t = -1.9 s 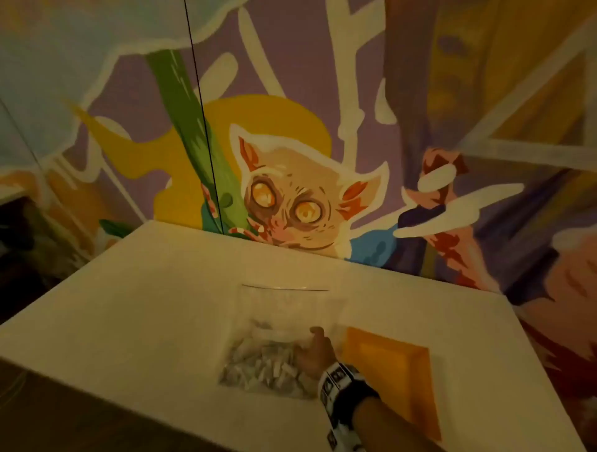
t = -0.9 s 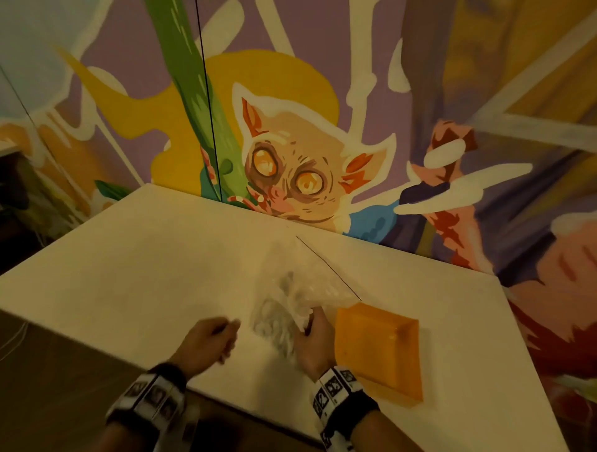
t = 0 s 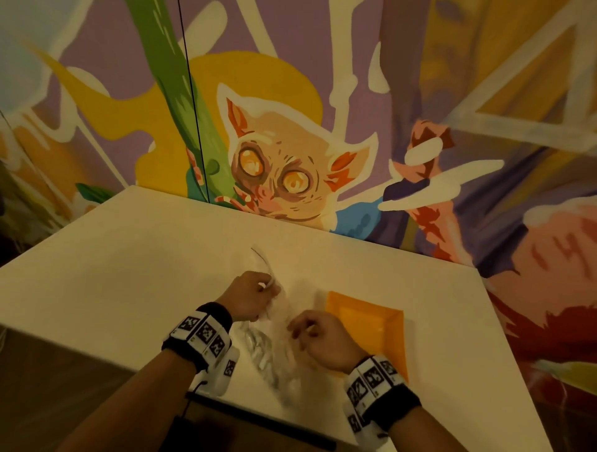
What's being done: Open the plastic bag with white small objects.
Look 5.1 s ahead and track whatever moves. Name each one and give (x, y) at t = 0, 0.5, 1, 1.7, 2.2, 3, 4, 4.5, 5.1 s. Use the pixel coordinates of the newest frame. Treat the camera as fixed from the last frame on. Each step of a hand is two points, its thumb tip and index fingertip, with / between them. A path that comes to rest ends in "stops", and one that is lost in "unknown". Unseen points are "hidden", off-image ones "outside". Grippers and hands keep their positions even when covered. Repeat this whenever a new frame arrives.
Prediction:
clear plastic zip bag of tea bags: (272, 336) (265, 328) (269, 334) (272, 335) (275, 333) (281, 332) (286, 314) (289, 320) (277, 346)
left hand: (278, 284)/(272, 301) (284, 284)/(290, 292) (274, 290)/(271, 296) (278, 304)/(280, 307) (271, 306)/(273, 312) (292, 293)/(285, 292) (242, 264)/(243, 265) (271, 251)/(273, 262) (274, 285)/(281, 293)
right hand: (304, 330)/(288, 330) (283, 271)/(280, 283) (274, 301)/(275, 291) (280, 311)/(278, 308) (293, 313)/(287, 320) (303, 290)/(301, 286) (333, 279)/(336, 286) (315, 276)/(307, 253) (293, 295)/(294, 283)

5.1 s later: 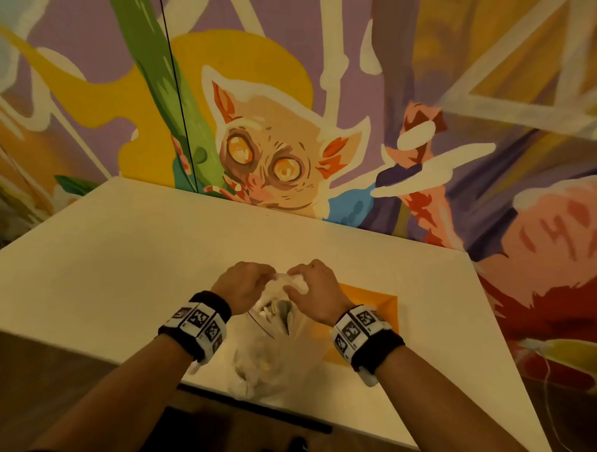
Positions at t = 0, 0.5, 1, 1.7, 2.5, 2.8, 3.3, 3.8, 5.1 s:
clear plastic zip bag of tea bags: (272, 336) (273, 344) (274, 344) (278, 339) (281, 336) (285, 333) (278, 322) (281, 329) (278, 352)
left hand: (267, 274)/(275, 282) (274, 280)/(277, 292) (273, 276)/(267, 289) (255, 320)/(266, 321) (278, 346)/(268, 357) (272, 345)/(277, 339) (267, 326)/(252, 316) (254, 335)/(263, 329) (272, 312)/(273, 293)
right hand: (287, 283)/(289, 272) (293, 271)/(287, 292) (308, 286)/(297, 301) (302, 352)/(310, 322) (303, 335)/(311, 319) (290, 325)/(326, 322) (302, 339)/(294, 320) (303, 313)/(328, 309) (306, 314)/(304, 329)

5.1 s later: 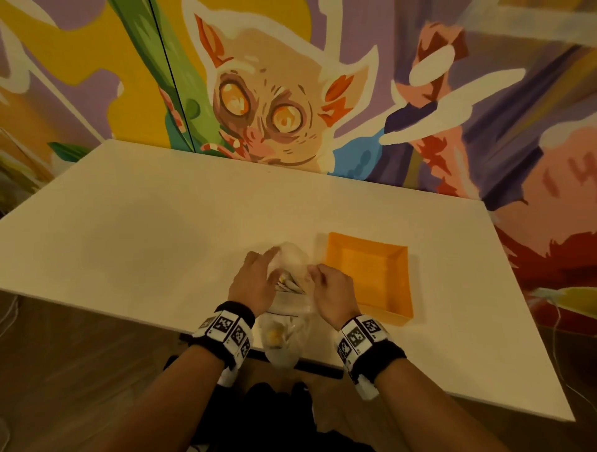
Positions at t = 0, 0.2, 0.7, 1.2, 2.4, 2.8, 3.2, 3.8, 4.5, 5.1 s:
clear plastic zip bag of tea bags: (285, 303) (287, 295) (280, 294) (289, 300) (280, 301) (284, 301) (282, 302) (282, 285) (280, 279) (280, 277)
left hand: (277, 265)/(277, 246) (261, 241)/(264, 256) (276, 261)/(273, 249) (293, 272)/(293, 252) (276, 239)/(275, 266) (283, 251)/(280, 254) (273, 276)/(257, 287) (254, 281)/(261, 278) (260, 280)/(253, 292) (260, 284)/(261, 288)
right hand: (312, 264)/(310, 280) (324, 246)/(322, 272) (288, 274)/(299, 240) (311, 255)/(300, 272) (290, 265)/(293, 265) (304, 263)/(302, 273) (303, 272)/(317, 270) (311, 286)/(309, 277) (295, 270)/(318, 274) (292, 298)/(286, 289)

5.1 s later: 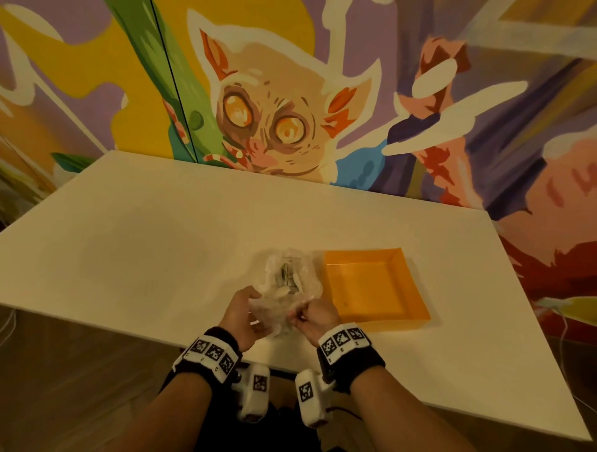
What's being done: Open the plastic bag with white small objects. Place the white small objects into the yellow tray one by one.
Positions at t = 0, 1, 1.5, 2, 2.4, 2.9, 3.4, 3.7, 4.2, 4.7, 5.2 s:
clear plastic zip bag of tea bags: (285, 291) (278, 289) (280, 281) (271, 291) (273, 290) (272, 289) (274, 286) (277, 279) (275, 277) (277, 275) (281, 274)
left hand: (265, 299)/(266, 303) (251, 300)/(251, 300) (245, 287)/(250, 284) (253, 271)/(246, 258) (251, 268)/(255, 278) (273, 268)/(279, 277) (280, 257)/(271, 271) (266, 255)/(265, 263) (253, 303)/(259, 299) (269, 314)/(266, 308) (265, 313)/(260, 299)
right hand: (297, 312)/(291, 303) (301, 305)/(307, 306) (310, 296)/(306, 293) (300, 290)/(310, 277) (310, 282)/(306, 282) (290, 273)/(294, 265) (303, 272)/(295, 276) (299, 275)/(307, 270) (303, 315)/(300, 310) (297, 318)/(301, 304) (315, 302)/(311, 292)

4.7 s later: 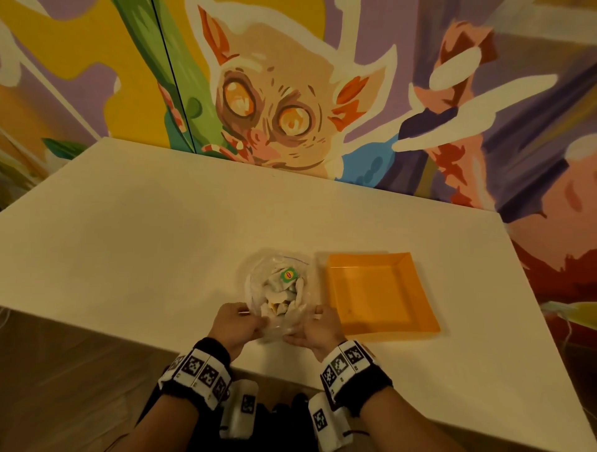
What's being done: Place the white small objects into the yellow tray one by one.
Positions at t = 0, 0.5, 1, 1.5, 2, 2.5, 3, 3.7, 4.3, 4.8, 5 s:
clear plastic zip bag of tea bags: (280, 294) (286, 295) (300, 299) (306, 286) stops
white tea bag with yellow tag: hidden hidden hidden hidden hidden hidden (294, 279) (303, 283) (328, 270) (331, 282) (331, 279)
white tea bag: hidden hidden hidden hidden hidden hidden (280, 262) (269, 263) (291, 269) (304, 263) (305, 259)
left hand: (268, 322)/(265, 315) (264, 320)/(259, 305) (278, 318)/(264, 303) (271, 294)/(251, 273) (309, 284)/(301, 271) (298, 281)/(292, 288) (286, 278)/(288, 275) (272, 279)/(256, 277) (293, 272)/(303, 261) (324, 270)/(323, 272) (322, 264)/(321, 269)
right hand: (298, 326)/(303, 311) (318, 312)/(314, 300) (347, 326)/(338, 322) (338, 324)/(337, 315) (333, 305)/(327, 306) (328, 306)/(321, 307) (289, 287)/(299, 257) (315, 275)/(305, 271) (317, 268)/(309, 270) (324, 282)/(321, 283) (322, 277)/(332, 274)

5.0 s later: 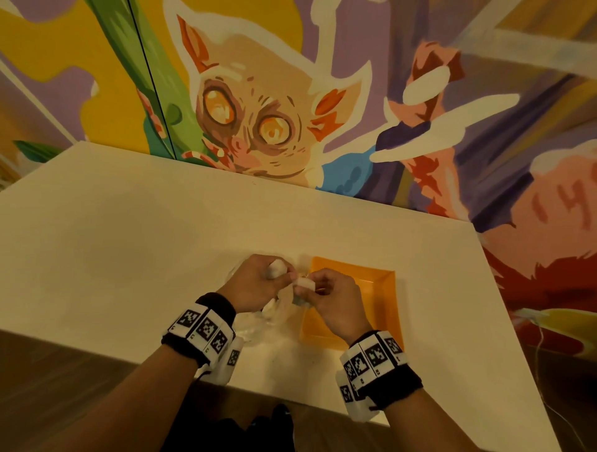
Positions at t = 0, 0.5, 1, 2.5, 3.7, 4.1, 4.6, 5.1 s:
white tea bag with yellow tag: (303, 288) (303, 287) (301, 285) (322, 267) (322, 267) (320, 266) (295, 264) (293, 282)
white tea bag: (277, 268) (283, 269) (279, 268) (294, 283) (305, 304) (302, 300) (289, 282) (270, 277)
left hand: (294, 273)/(293, 278) (303, 272)/(302, 279) (300, 274)/(299, 279) (305, 289)/(296, 294) (309, 307)/(304, 304) (306, 302)/(303, 302) (301, 289)/(298, 291) (289, 276)/(294, 275)
right hand: (294, 287)/(304, 283) (306, 279)/(307, 277) (320, 282)/(307, 262) (327, 264)/(325, 265) (323, 259)/(326, 254) (322, 258)/(325, 253) (299, 267)/(299, 264) (296, 283)/(299, 271)

